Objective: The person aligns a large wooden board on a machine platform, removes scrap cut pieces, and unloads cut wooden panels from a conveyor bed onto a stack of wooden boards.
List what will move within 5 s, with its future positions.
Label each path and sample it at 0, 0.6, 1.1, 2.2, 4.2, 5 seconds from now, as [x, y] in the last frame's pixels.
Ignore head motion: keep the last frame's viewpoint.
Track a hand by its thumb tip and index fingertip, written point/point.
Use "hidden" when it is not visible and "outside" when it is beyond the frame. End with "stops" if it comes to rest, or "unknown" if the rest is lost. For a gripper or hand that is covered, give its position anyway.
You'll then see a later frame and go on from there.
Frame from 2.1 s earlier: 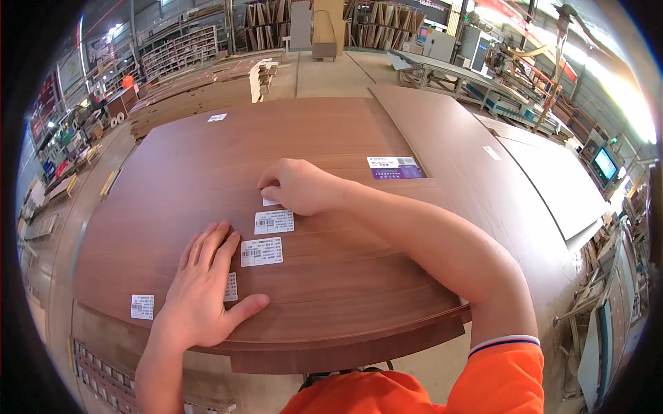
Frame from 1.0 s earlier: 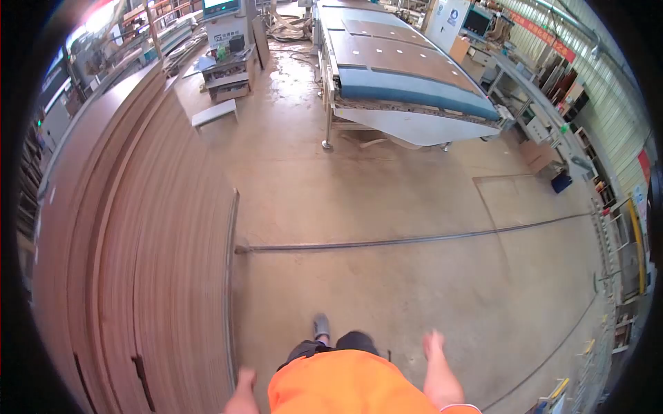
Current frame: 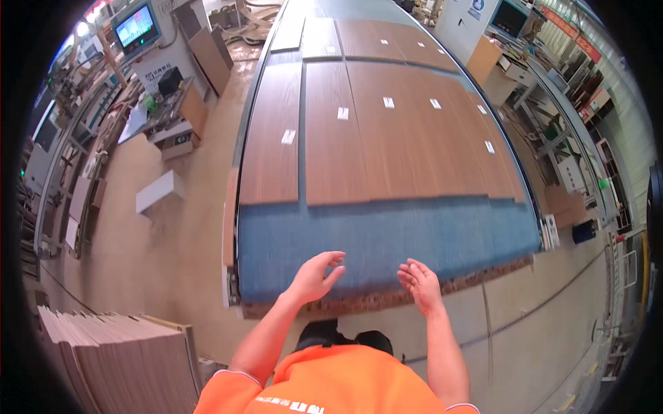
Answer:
long brown wooden panel with white label: [397, 126] [397, 126] [457, 114] [399, 124] hidden [128, 383]
left hand: [341, 270]/[341, 256] [385, 221]/[380, 208] [427, 190]/[418, 175] [383, 178]/[368, 177] unknown
right hand: [414, 265]/[410, 260] [455, 206]/[446, 209] [483, 189]/[465, 198] [438, 183]/[439, 177] unknown

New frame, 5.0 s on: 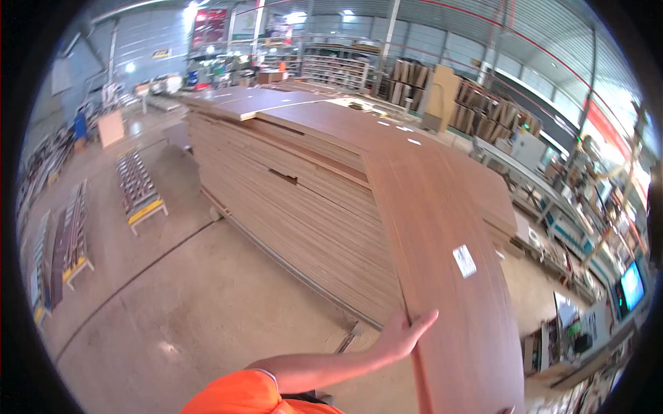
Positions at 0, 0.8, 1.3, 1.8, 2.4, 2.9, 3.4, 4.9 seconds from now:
long brown wooden panel with white label: [454, 279] [412, 176] [390, 135] [363, 90] [264, 67] [251, 76] [258, 93] [263, 95]
left hand: [436, 294]/[434, 298] [365, 129]/[354, 133] unknown
right hand: [516, 389]/[512, 393] [496, 194]/[502, 204] unknown

